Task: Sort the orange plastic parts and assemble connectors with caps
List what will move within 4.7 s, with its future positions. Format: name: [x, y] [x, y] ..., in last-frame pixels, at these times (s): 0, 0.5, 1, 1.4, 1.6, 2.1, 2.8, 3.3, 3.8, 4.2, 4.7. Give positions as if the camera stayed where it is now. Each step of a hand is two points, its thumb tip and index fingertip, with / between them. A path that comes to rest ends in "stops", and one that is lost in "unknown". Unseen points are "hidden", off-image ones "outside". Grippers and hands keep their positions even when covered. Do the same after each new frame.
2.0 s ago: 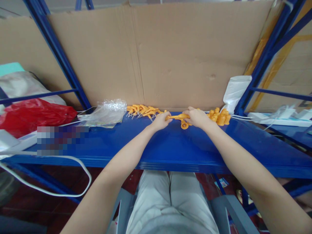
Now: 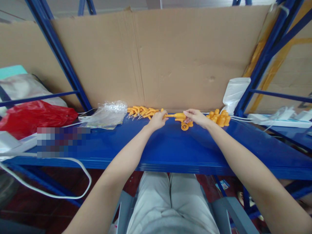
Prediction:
left hand: [166, 118]/[167, 117] [167, 118]/[168, 117] [169, 118]/[168, 118] [170, 117]/[168, 118] stops
right hand: [182, 112]/[184, 115] [180, 115]/[183, 116] [180, 113]/[184, 118] [179, 113]/[184, 118] [179, 113]/[184, 118] [179, 110]/[185, 119] [180, 117]/[182, 115] [180, 113]/[184, 118] [177, 121]/[177, 114] [182, 113]/[182, 114] [178, 117]/[178, 116]

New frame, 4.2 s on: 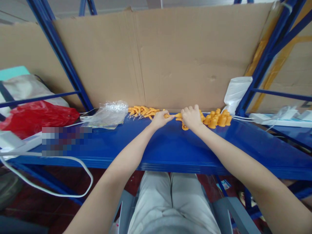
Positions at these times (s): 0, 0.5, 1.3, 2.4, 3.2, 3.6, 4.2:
left hand: [175, 117]/[168, 119] [173, 116]/[166, 118] [171, 114]/[165, 116] stops
right hand: [183, 113]/[183, 114] [179, 117]/[179, 116] [177, 118]/[176, 111] [182, 117]/[183, 111] [180, 115]/[182, 117] [182, 113]/[184, 118] [181, 116]/[183, 117]

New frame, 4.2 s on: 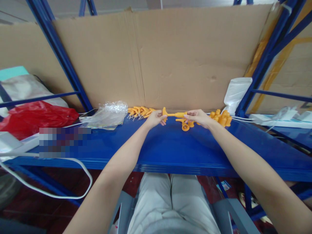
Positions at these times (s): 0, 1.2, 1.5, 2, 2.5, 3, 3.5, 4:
orange T-handle corkscrew connector: [166, 114] [166, 115] [167, 120] [175, 120] [180, 118] stops
orange bell-shaped plastic cap: [181, 115] [179, 116] [177, 123] [181, 122] [176, 125] [178, 124] stops
left hand: [169, 116]/[167, 116] [167, 115]/[164, 113] [166, 116]/[164, 112] [176, 124]/[177, 119] [176, 127]/[179, 122] [176, 126]/[179, 123] unknown
right hand: [181, 116]/[183, 117] [177, 111]/[184, 120] [172, 118]/[180, 127] [176, 114]/[184, 123] [184, 121]/[186, 127] [180, 124]/[188, 131] [185, 124]/[188, 129] [191, 114]/[193, 116]

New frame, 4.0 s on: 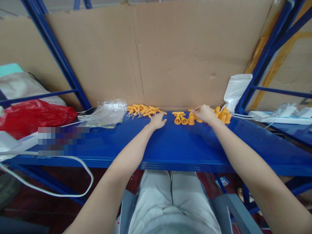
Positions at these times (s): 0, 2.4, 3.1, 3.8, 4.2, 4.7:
orange T-handle corkscrew connector: [162, 113] [162, 114] [162, 115] [164, 120] [164, 121] [166, 114]
left hand: [166, 119]/[165, 113] [156, 119]/[158, 114] [161, 118]/[164, 117] [161, 120]/[164, 119] [162, 121]/[162, 121] [163, 114]/[164, 112]
right hand: [191, 111]/[193, 113] [188, 121]/[192, 123] [188, 121]/[192, 123] [188, 121]/[191, 122] [188, 121]/[191, 122] [187, 118]/[186, 114]

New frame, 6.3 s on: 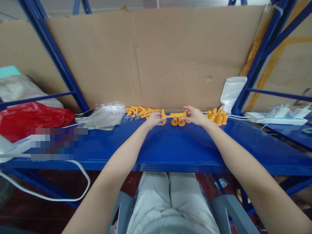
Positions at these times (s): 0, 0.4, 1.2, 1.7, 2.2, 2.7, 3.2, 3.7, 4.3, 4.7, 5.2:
right hand: [181, 118]/[180, 108] [181, 115]/[181, 116] [183, 109]/[184, 117] [180, 113]/[184, 117] [182, 109]/[183, 119] [181, 111]/[182, 117] [181, 109]/[180, 116] [182, 108]/[183, 121] [181, 111]/[183, 117] [183, 107]/[183, 118] [181, 109]/[184, 119]

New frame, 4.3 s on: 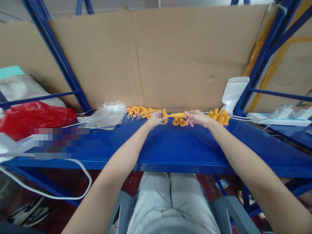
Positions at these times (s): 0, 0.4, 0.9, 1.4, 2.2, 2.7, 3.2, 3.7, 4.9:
left hand: [168, 119]/[167, 116] [169, 119]/[168, 117] [170, 119]/[168, 117] [170, 120]/[168, 117] [167, 119]/[167, 117] [168, 115]/[167, 116] [166, 112]/[166, 112] [172, 115]/[166, 109] [173, 118]/[175, 116]
right hand: [183, 111]/[184, 117] [184, 107]/[184, 118] [183, 109]/[185, 119] [183, 109]/[185, 121] [182, 113]/[182, 112] [179, 124]/[174, 116] [176, 123]/[174, 117] [177, 118]/[177, 117] [195, 108]/[190, 109]

